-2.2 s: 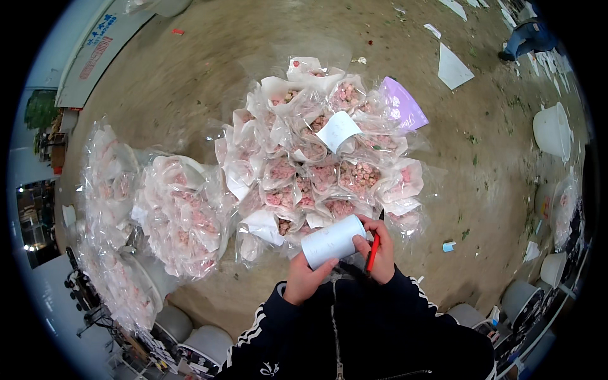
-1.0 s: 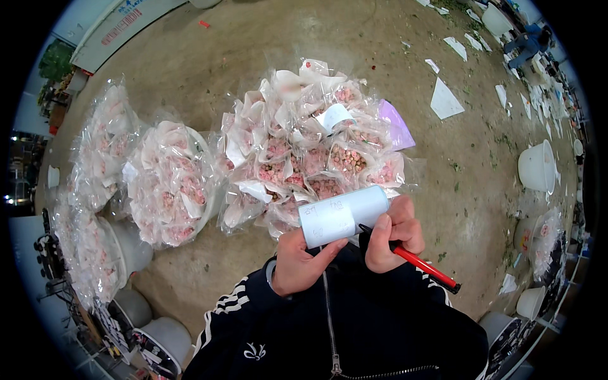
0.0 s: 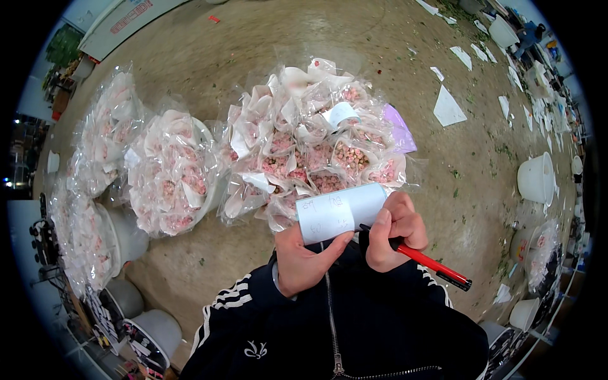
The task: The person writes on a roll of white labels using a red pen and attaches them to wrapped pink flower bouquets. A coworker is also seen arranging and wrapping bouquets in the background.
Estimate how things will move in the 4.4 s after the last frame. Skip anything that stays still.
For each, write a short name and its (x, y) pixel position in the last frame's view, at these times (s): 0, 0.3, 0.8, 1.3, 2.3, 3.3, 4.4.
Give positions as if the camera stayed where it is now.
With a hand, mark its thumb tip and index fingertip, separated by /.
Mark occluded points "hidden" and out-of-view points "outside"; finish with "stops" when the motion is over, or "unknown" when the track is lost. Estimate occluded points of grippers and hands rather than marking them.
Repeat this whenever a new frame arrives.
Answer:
roll of white labels: (340, 213) (341, 215) (340, 214) (338, 209) (291, 192) (213, 220) (154, 250)
red pen: (418, 256) (415, 259) (418, 258) (427, 234) (336, 207) (259, 246) (197, 252)
left hand: (346, 237)/(339, 216) (348, 236)/(341, 219) (347, 234)/(342, 218) (341, 229)/(334, 210) (291, 204)/(286, 194) (204, 236)/(202, 214) (154, 262)/(150, 249)
right hand: (375, 211)/(387, 232) (371, 212)/(384, 235) (377, 208)/(389, 232) (406, 203)/(406, 213) (313, 190)/(325, 184) (240, 216)/(255, 218) (173, 234)/(183, 232)

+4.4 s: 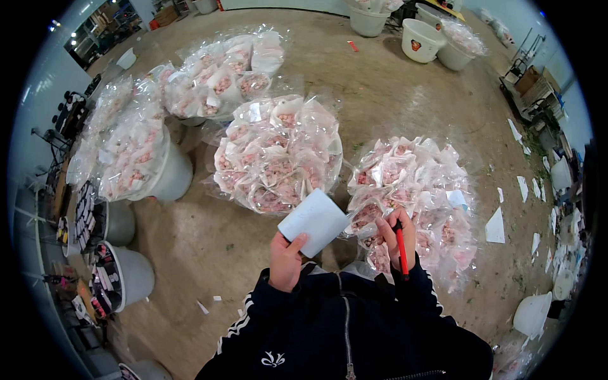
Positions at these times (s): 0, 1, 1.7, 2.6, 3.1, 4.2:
roll of white labels: (313, 222) (388, 237) (285, 245) (265, 179) (267, 164) (261, 163)
red pen: (402, 249) (416, 276) (338, 239) (314, 130) (280, 150) (290, 148)
wrapped pink flower bouquet: (317, 125) (317, 125) (317, 125) (316, 121) (301, 144) (304, 140)
left hand: (305, 235)/(303, 218) (374, 249)/(378, 231) (279, 256)/(280, 241) (261, 185)/(260, 181) (262, 168)/(261, 165) (260, 171)/(255, 166)
right hand: (378, 221)/(391, 225) (413, 251)/(421, 257) (327, 218)/(324, 222) (316, 127)/(315, 124) (282, 142)/(283, 143) (293, 140)/(293, 139)

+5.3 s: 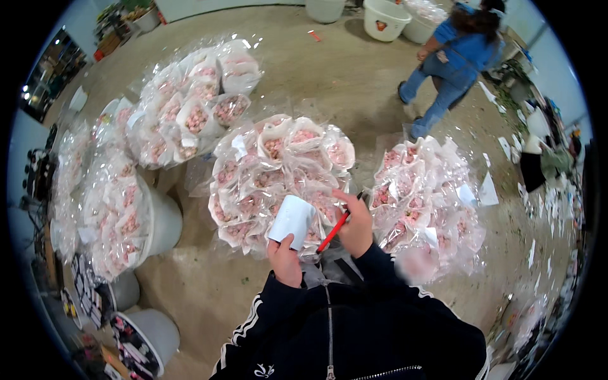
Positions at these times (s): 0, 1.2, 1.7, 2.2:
roll of white labels: (291, 222) (292, 242) (271, 255) (249, 274)
red pen: (337, 226) (304, 242) (295, 267) (261, 294)
left hand: (290, 237)/(285, 223) (290, 257)/(287, 245) (269, 270)/(268, 258) (245, 289)/(245, 278)
right hand: (338, 211)/(338, 197) (311, 246)/(305, 247) (292, 269)/(293, 277) (265, 302)/(273, 299)

